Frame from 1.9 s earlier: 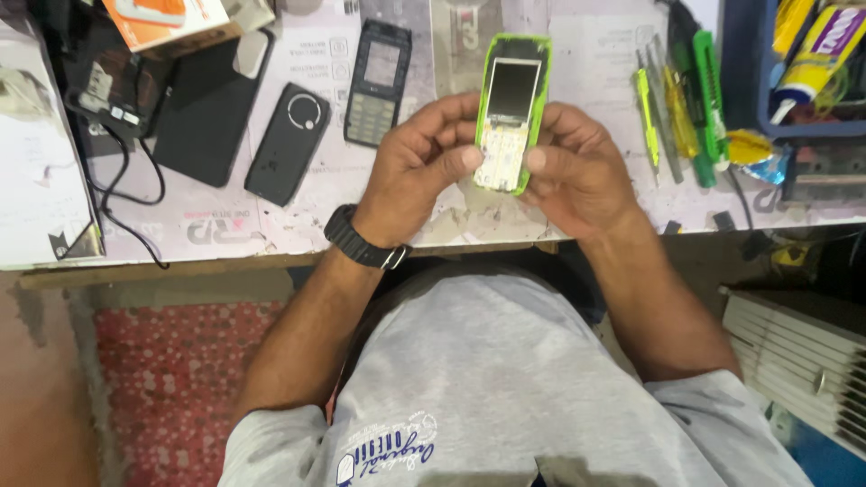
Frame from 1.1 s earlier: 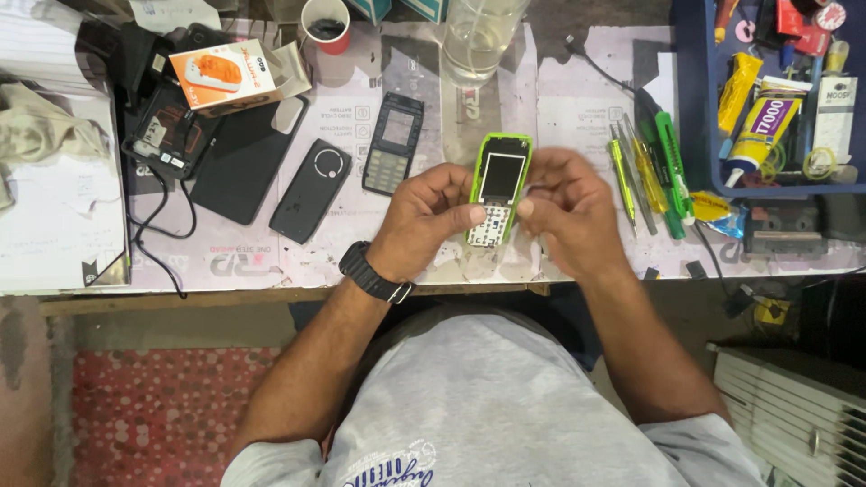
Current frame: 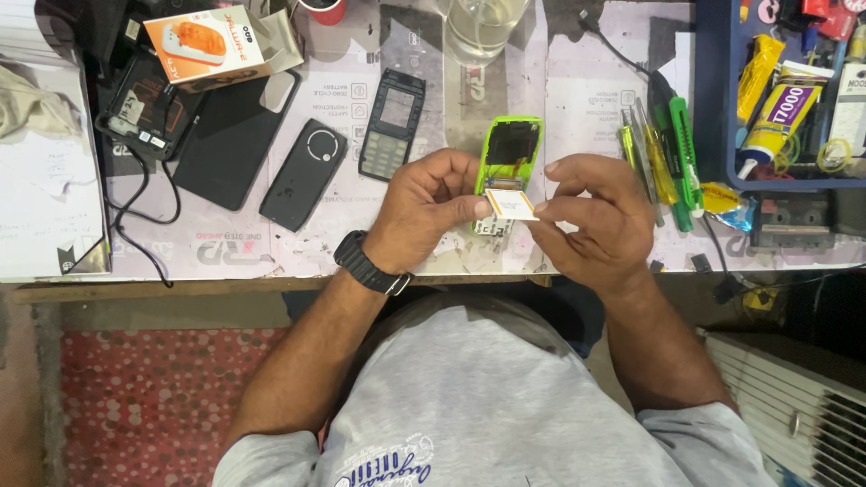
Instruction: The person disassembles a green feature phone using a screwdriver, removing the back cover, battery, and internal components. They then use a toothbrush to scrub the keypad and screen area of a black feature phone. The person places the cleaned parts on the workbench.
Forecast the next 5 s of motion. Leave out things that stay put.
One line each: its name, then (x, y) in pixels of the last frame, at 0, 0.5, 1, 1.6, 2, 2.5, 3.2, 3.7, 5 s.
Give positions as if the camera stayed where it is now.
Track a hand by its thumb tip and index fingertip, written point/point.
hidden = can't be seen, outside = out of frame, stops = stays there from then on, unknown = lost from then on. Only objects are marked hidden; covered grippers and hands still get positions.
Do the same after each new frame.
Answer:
green phone housing: (507, 170) (509, 178) (511, 185) (495, 192) (468, 187) (477, 193) (469, 210) (474, 210) (474, 197)
phone circuit board with screen: (501, 207) (507, 203) (505, 208) (491, 212) (466, 204) (472, 212) (464, 229) (465, 229) (466, 218)
yellow-handled screwdriver: (658, 160) (658, 160) (658, 160) (658, 160) (658, 160) (658, 160) (658, 160) (649, 162) (505, 203)
small black plastic cover: (513, 141) (519, 139) (519, 145) (503, 146) (480, 142) (487, 151) (480, 168) (487, 168) (488, 154)
left hand: (488, 205)/(490, 180) (494, 210)/(493, 183) (492, 212)/(494, 188) (482, 210)/(486, 187) (455, 169)/(478, 160) (469, 177)/(493, 163) (466, 175)/(494, 177) (468, 174)/(501, 174) (458, 158)/(495, 161)
right hand: (524, 214)/(546, 207) (530, 178)/(548, 159) (542, 194)/(559, 152) (512, 198)/(503, 176) (495, 204)/(493, 171) (613, 198)/(625, 165) (657, 185)/(660, 172) (640, 189)/(658, 161) (484, 210)/(518, 179)

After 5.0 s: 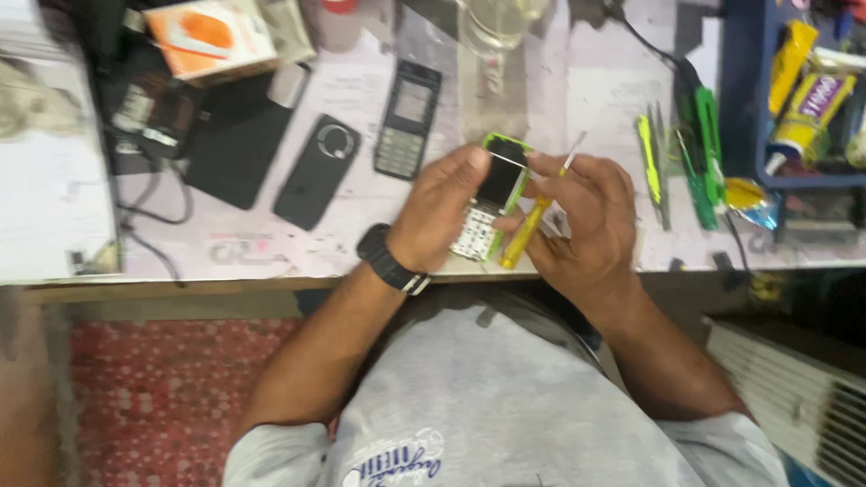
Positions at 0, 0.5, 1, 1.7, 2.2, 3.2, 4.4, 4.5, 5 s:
green phone housing: (491, 195) (493, 177) (490, 182) (490, 186) (491, 188) (491, 190) (495, 194) stops
phone circuit board with screen: (482, 218) (488, 199) (487, 202) (486, 209) (487, 211) (481, 225) stops
yellow-handled screwdriver: (537, 211) (541, 197) (543, 195) (534, 189) (534, 189) (612, 247) (603, 213) (603, 210) (597, 202)
small black plastic cover: (506, 149) (507, 132) (504, 136) (503, 144) (506, 144) (503, 158) (505, 167) stops
left hand: (476, 155)/(513, 156) (481, 153)/(520, 134) (477, 162)/(513, 138) (479, 169)/(511, 148) (483, 171)/(517, 150) (471, 177)/(515, 152) (490, 178)/(521, 165) (490, 179)/(522, 166) (497, 181)/(527, 170)
right hand: (503, 210)/(545, 180) (504, 191)/(546, 156) (499, 193)/(547, 155) (497, 203)/(551, 166) (504, 201)/(554, 169) (594, 245)/(600, 207) (562, 204)/(574, 192) (562, 200)/(571, 188) (555, 201)/(564, 180)

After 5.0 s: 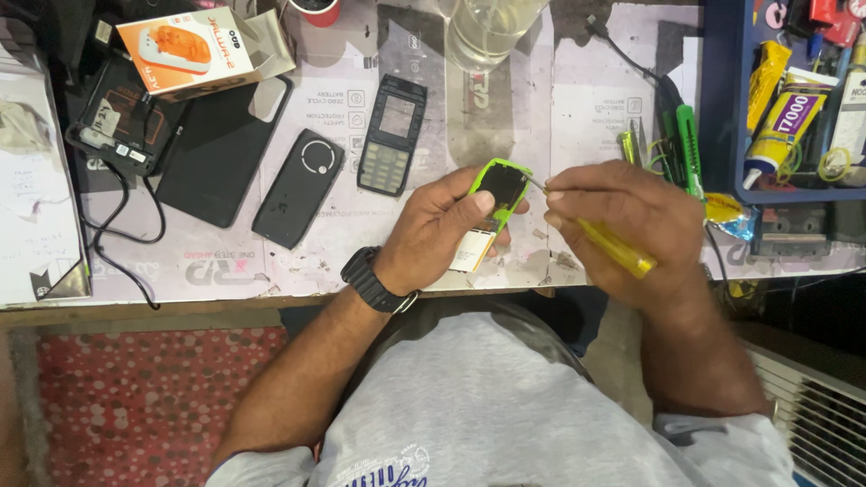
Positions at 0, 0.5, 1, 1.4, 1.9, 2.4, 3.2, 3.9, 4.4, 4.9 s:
yellow-handled screwdriver: (599, 235) (630, 179) (627, 155) (611, 156) (633, 158) (566, 187) (550, 247) (553, 187) (620, 199) (636, 195)
small black plastic cover: (502, 183) (505, 188) (505, 192) (500, 194) (497, 191) (496, 193) (492, 185) (504, 204) (573, 219) (588, 222)
left hand: (488, 197)/(517, 185) (486, 196)/(519, 185) (480, 194)/(518, 189) (465, 182)/(511, 190) (466, 183)/(510, 185) (466, 183)/(511, 178) (465, 178)/(505, 175) (473, 185)/(511, 177) (466, 181)/(508, 185) (460, 190)/(499, 166)
right hand: (548, 218)/(557, 199) (575, 192)/(582, 170) (590, 173)/(587, 164) (575, 173)/(572, 156) (586, 178)/(578, 164) (526, 198)/(525, 185) (525, 261)/(525, 237) (514, 210)/(526, 191) (594, 222)/(597, 205) (596, 216)/(617, 193)

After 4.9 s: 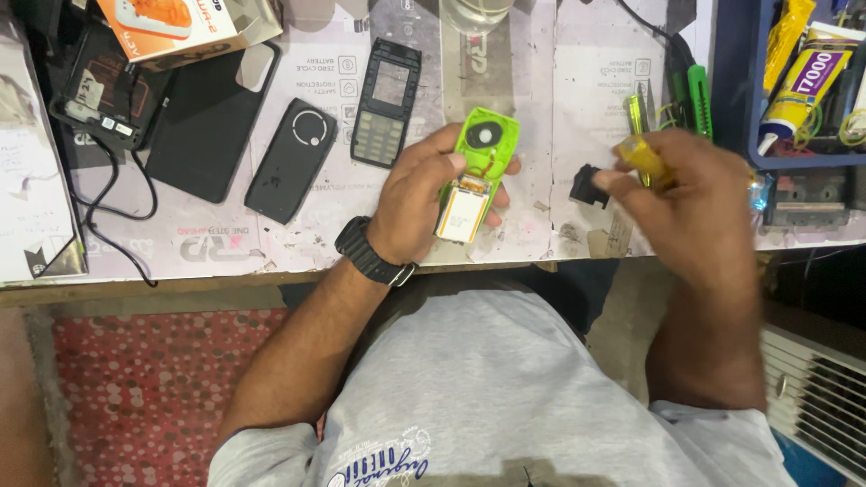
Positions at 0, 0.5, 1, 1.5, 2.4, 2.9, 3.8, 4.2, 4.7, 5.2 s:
green phone housing: (476, 173) (460, 135) (471, 132) (473, 143) (475, 126) (471, 131) (473, 130) (474, 142) (540, 112) (534, 116)
phone circuit board with screen: (463, 211) (466, 180) (481, 173) (473, 186) (494, 169) (521, 168) (528, 168) (571, 162) (632, 143) (586, 178)
yellow-handled screwdriver: (641, 158) (491, 197) (500, 198) (617, 153) (511, 191) (543, 189) (551, 193) (609, 189) (671, 167) (624, 200)
small round black speaker: (484, 134) (452, 100) (463, 101) (468, 105) (469, 98) (474, 109) (508, 123) (524, 129) (593, 109) (534, 142)
left hand: (456, 156)/(497, 131) (443, 142)/(465, 94) (454, 138)/(471, 93) (454, 136)/(483, 105) (473, 150)/(461, 142) (466, 142)/(457, 140) (466, 138)/(458, 138) (465, 123)/(462, 142) (541, 92)/(514, 88) (496, 143)/(525, 140)
right hand: (599, 181)/(622, 156) (451, 211)/(498, 165) (469, 203)/(505, 162) (567, 167)/(557, 168) (482, 197)/(514, 163) (503, 197)/(543, 165) (513, 196)/(549, 163) (554, 191)/(595, 158) (608, 179)/(653, 149) (568, 209)/(616, 175)

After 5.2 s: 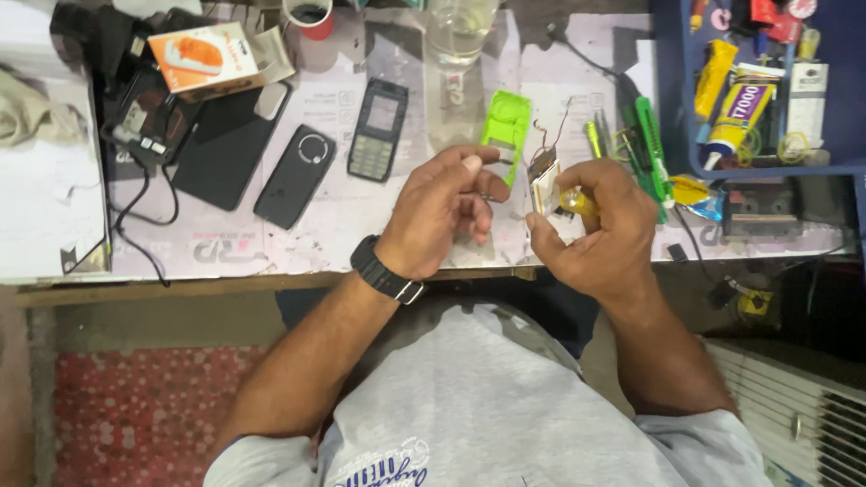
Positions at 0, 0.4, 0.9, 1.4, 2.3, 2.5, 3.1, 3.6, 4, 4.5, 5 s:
phone circuit board with screen: (544, 185) (508, 212) (496, 219) (495, 214) (497, 211) (500, 210) (504, 204) (500, 206) (493, 207) stops
yellow-handled screwdriver: (578, 203) (538, 243) (529, 254) (529, 247) (534, 243) (537, 241) (543, 238) (538, 239) (529, 238) stops
small round black speaker: (502, 160) (455, 175) (443, 189) (440, 190) (438, 188) (438, 187) stops
left hand: (468, 160)/(495, 159) (442, 180)/(458, 152) (433, 195)/(436, 165) (434, 199)/(433, 170) (433, 196)/(425, 167) (433, 195)/(425, 165) (434, 196)/(427, 165) (432, 194)/(423, 164) (430, 192)/(421, 162) (431, 193)/(422, 161) (424, 187)/(418, 159)
right hand: (533, 214)/(567, 180) (504, 236)/(529, 210) (494, 242)/(512, 221) (491, 234)/(511, 215) (496, 231)/(516, 212) (500, 231)/(519, 210) (503, 229)/(525, 209) (501, 231)/(522, 208) (495, 230)/(511, 202) stops

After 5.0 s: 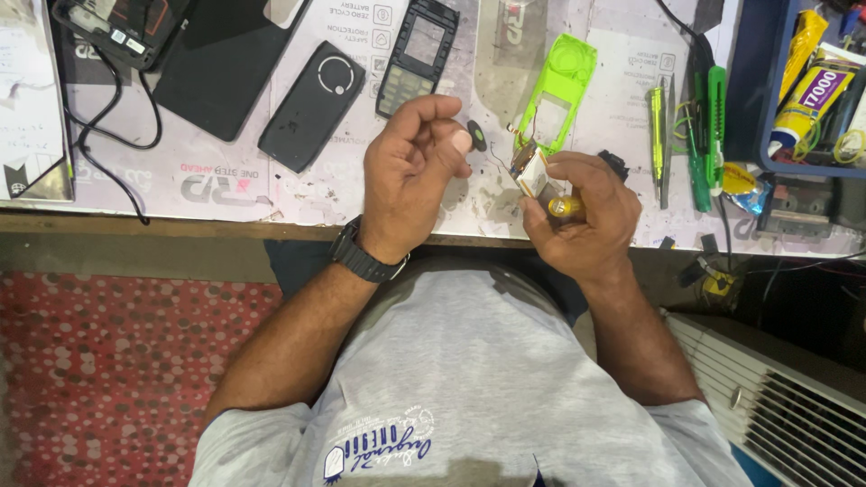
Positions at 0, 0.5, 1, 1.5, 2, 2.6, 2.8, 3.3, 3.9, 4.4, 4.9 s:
phone circuit board with screen: (532, 172) (533, 139) (507, 119) (507, 140) (502, 148) (501, 148) (502, 145) (503, 142) (501, 131) (497, 114) (505, 114)
yellow-handled screwdriver: (564, 207) (567, 169) (539, 133) (544, 155) (578, 179) (555, 178) (556, 178) (615, 96) (601, 122) (546, 171) (574, 170)
small round black speaker: (476, 135) (494, 126) (473, 87) hidden hidden (484, 97) (484, 97) (483, 99) hidden hidden hidden
left hand: (463, 142)/(458, 106) (472, 167)/(471, 144) (481, 147)/(484, 119) (487, 135)/(495, 129) (480, 132)/(503, 119) (480, 130)/(507, 118) (477, 126)/(506, 118) (476, 126)/(507, 118) (472, 114)/(496, 122) (465, 97)/(492, 109) (468, 145)/(459, 104)
right hand: (530, 195)/(556, 167) (531, 168)/(559, 135) (503, 148)/(531, 111) (496, 175)/(533, 132) (527, 183)/(548, 141) (522, 183)/(532, 137) (526, 182)/(532, 135) (569, 102)/(557, 92) (523, 135)/(541, 89) (516, 150)/(519, 126) (538, 128)/(537, 114)

